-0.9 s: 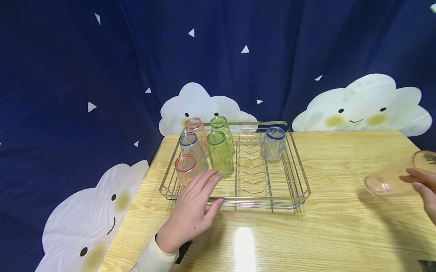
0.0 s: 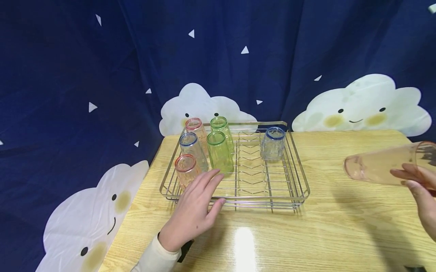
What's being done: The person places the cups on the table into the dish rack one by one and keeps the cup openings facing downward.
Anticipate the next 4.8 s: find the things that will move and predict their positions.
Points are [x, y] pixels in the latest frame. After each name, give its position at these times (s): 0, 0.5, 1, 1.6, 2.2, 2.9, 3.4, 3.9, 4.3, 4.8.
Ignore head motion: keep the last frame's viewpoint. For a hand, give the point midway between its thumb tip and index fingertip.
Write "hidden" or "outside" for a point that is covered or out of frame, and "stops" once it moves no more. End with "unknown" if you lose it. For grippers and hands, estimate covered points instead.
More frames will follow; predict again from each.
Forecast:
tall translucent orange-pink cup: [388, 166] [370, 166] [346, 169] [306, 177] [281, 184] [269, 190] [263, 190] [263, 187] [260, 187] [246, 179]
left hand: [226, 187] [227, 187] [230, 186] [238, 190] [241, 193] [244, 197] [238, 195] [236, 188] [237, 185] [226, 174]
right hand: [405, 166] [388, 169] [365, 175] [326, 187] [300, 197] [295, 204] [291, 204] [293, 207] [288, 208] [281, 207]

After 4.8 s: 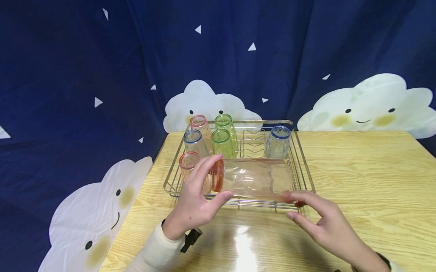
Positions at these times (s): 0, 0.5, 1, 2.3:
tall translucent orange-pink cup: [252, 178] [229, 158] [220, 158] [225, 172]
left hand: [231, 172] [210, 153] [213, 148] [227, 159]
right hand: [287, 208] [288, 212] [292, 212] [295, 210]

